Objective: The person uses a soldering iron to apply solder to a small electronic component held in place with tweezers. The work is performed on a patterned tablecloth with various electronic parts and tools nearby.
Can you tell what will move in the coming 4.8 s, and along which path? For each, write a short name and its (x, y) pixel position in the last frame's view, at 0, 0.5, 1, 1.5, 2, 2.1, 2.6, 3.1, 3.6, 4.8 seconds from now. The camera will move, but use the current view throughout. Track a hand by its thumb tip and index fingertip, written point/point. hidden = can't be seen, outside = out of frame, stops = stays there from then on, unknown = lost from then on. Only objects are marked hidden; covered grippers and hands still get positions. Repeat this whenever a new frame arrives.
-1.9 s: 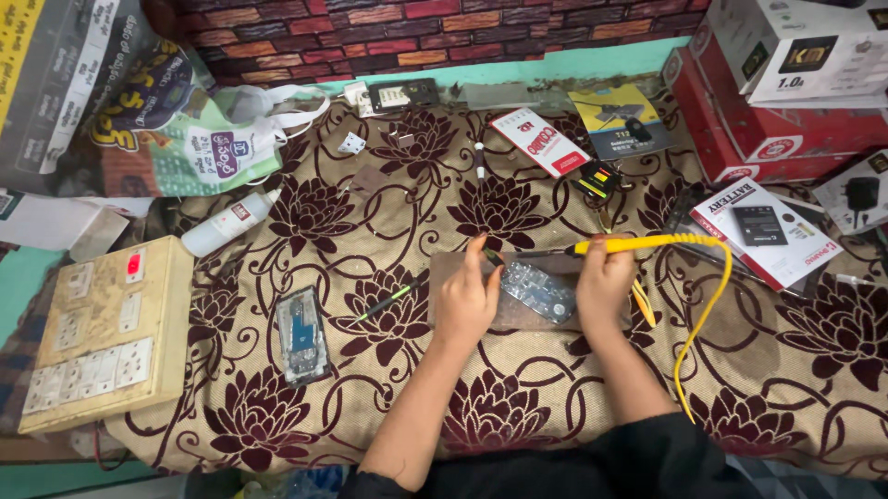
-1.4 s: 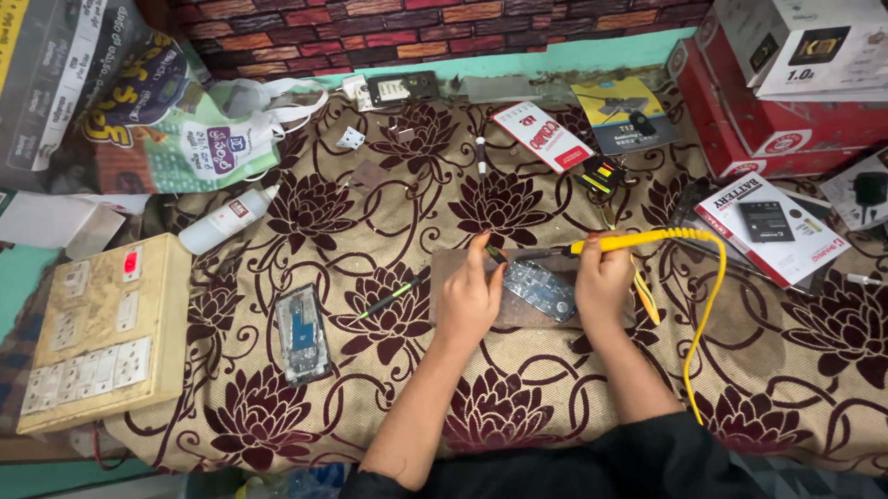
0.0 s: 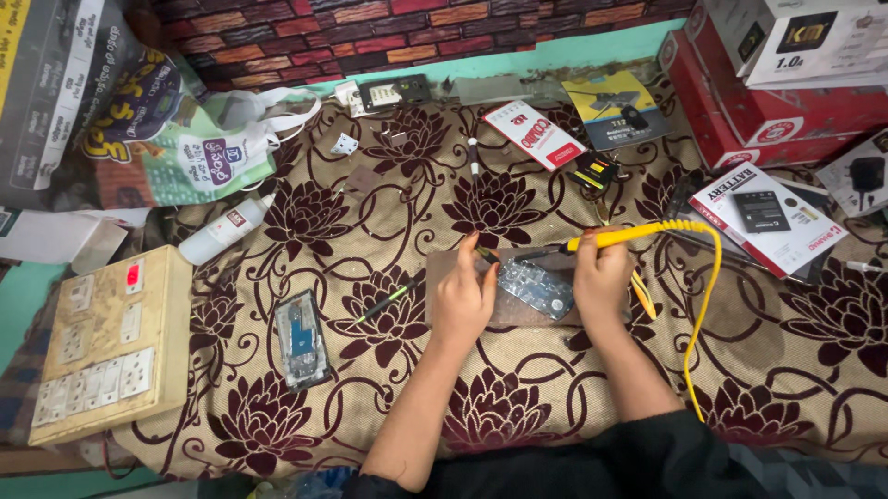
black and green tweezers: (487, 255) (488, 255) (487, 255) (486, 252) (495, 259) (499, 262) (504, 262) (504, 260) stops
left hand: (491, 266)/(473, 233) (493, 264)/(475, 232) (492, 265)/(471, 232) (490, 264)/(472, 231) (501, 264)/(489, 241) (505, 269)/(492, 246) (508, 267)/(497, 244) (507, 269)/(496, 242) (506, 265)/(495, 241) (502, 266)/(487, 239)
right hand: (587, 233)/(587, 238) (571, 243)/(578, 247) (588, 234)/(587, 235) (592, 232)/(595, 235) (578, 241)/(587, 244) (574, 244)/(584, 248) (597, 231)/(596, 232) (600, 231)/(602, 234) (577, 242)/(586, 246) (592, 236)/(597, 242)

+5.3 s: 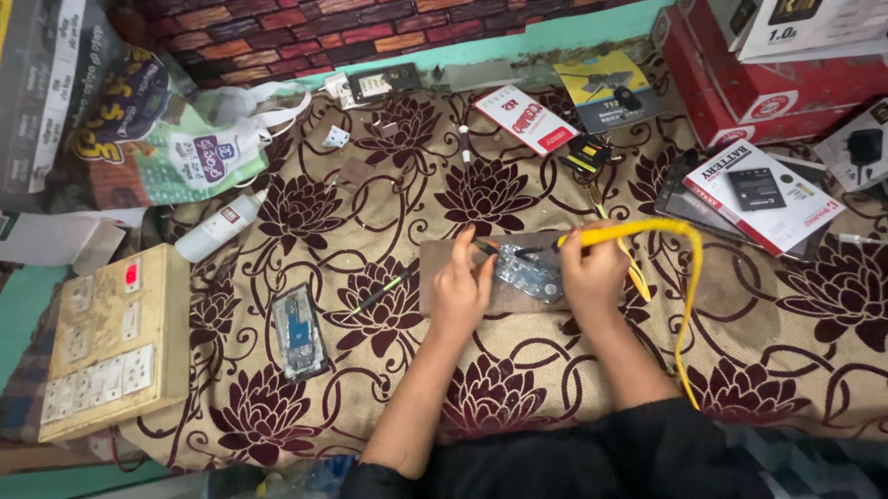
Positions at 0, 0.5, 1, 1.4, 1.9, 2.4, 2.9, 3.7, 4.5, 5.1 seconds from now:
yellow soldering iron: (594, 236) (605, 224) (596, 234) (590, 245) (620, 222) (609, 241) (594, 248) (610, 227) (602, 237) (628, 232)
right hand: (575, 232)/(578, 236) (590, 217)/(592, 222) (579, 227)/(583, 233) (571, 239)/(578, 242) (600, 215)/(603, 206) (596, 228)/(595, 232) (576, 237)/(580, 240) (599, 219)/(590, 235) (589, 226)/(588, 234) (623, 222)/(617, 226)

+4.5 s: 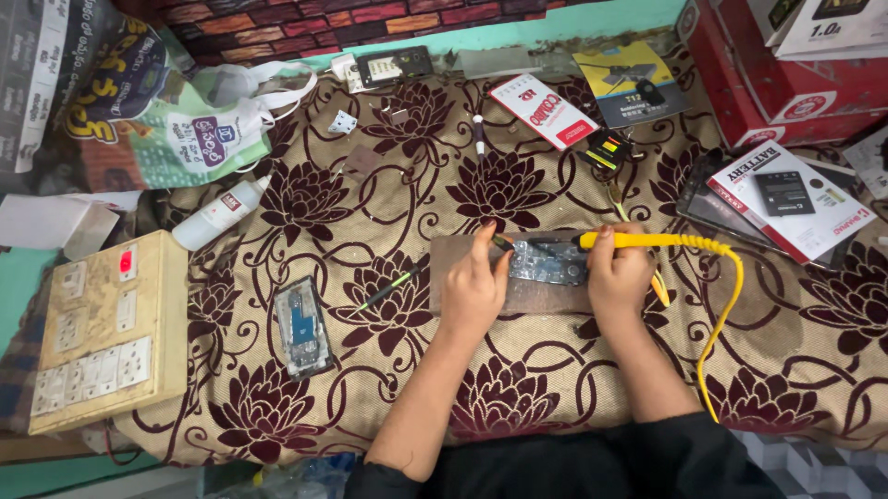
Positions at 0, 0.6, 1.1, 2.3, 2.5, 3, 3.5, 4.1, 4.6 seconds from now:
yellow soldering iron: (619, 240) (645, 236) (634, 238) (636, 236) (633, 238) (622, 245) stops
left hand: (505, 252)/(488, 224) (504, 252)/(485, 223) (506, 254)/(487, 226) (503, 255)/(485, 225) (502, 253)/(485, 223) (498, 253)/(472, 219) (496, 251)/(469, 217) (510, 254)/(493, 227) (508, 252)/(490, 225)
right hand: (605, 228)/(603, 236) (641, 225)/(634, 229) (626, 225)/(618, 235) (628, 222)/(622, 234) (624, 225)/(620, 235) (606, 233)/(609, 241) (606, 235)/(608, 241) stops

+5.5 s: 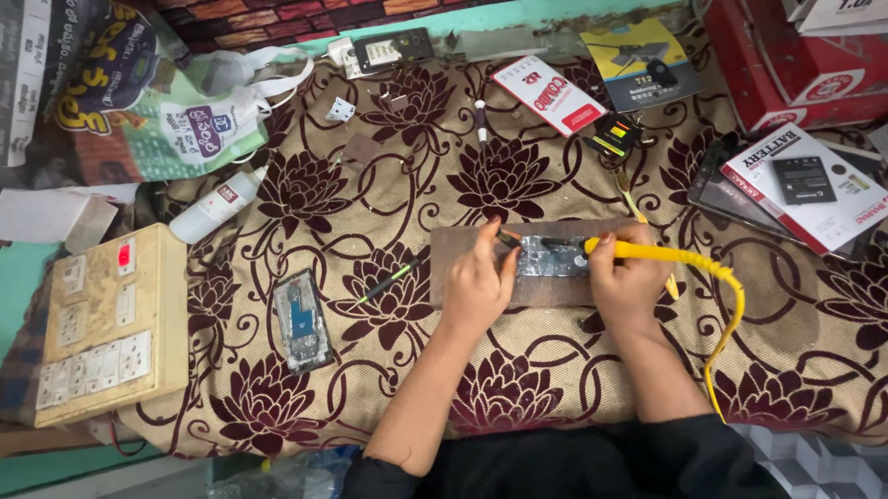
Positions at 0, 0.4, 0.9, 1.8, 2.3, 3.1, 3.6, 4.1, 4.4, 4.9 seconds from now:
yellow soldering iron: (624, 249) (623, 248) (622, 248) (624, 248) (624, 248) (624, 247) (624, 249) (631, 242) (654, 238) (635, 241)
right hand: (607, 236)/(612, 243) (606, 231)/(610, 237) (605, 232)/(610, 240) (606, 233)/(611, 240) (606, 234)/(612, 239) (607, 233)/(612, 240) (606, 233)/(611, 241) (616, 229)/(620, 233) (642, 220)/(641, 227) (619, 226)/(623, 232)

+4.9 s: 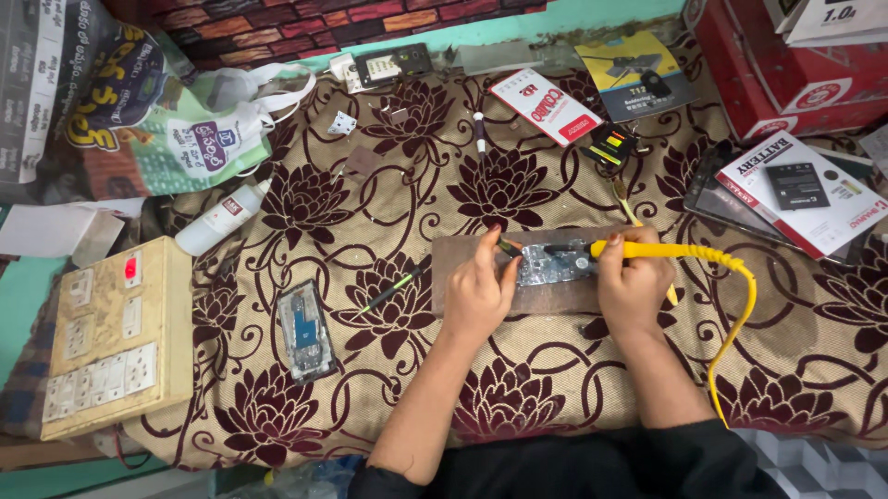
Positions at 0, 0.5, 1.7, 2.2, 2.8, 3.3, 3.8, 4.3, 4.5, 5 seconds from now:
yellow soldering iron: (631, 249) (616, 263) (648, 249) (625, 268) (639, 255) stops
right hand: (615, 235)/(619, 242) (594, 250)/(604, 254) (635, 236)/(636, 242) (607, 251)/(614, 259) (623, 238)/(624, 244) (624, 237)/(627, 244) (628, 235)/(631, 246) (628, 240)/(629, 248) (636, 237)/(636, 245) (628, 238)/(631, 246)

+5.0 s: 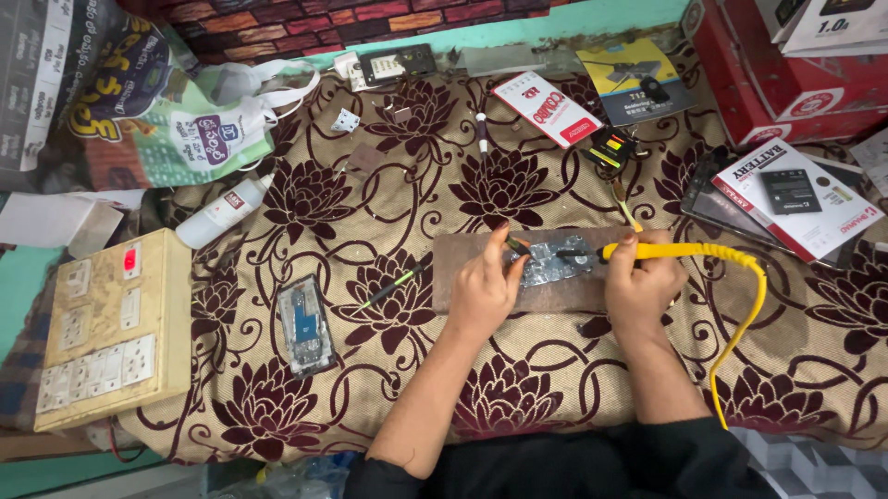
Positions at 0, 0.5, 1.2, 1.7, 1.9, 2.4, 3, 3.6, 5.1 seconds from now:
yellow soldering iron: (642, 251) (629, 257) (637, 246) (643, 244) (642, 244) (664, 242) (649, 245) (647, 245) (657, 238)
right hand: (629, 234)/(631, 242) (608, 243)/(617, 248) (622, 230)/(625, 236) (630, 231)/(633, 239) (629, 231)/(632, 240) (652, 225)/(651, 232) (633, 226)/(639, 238) (629, 228)/(634, 236) (644, 222)/(643, 230)

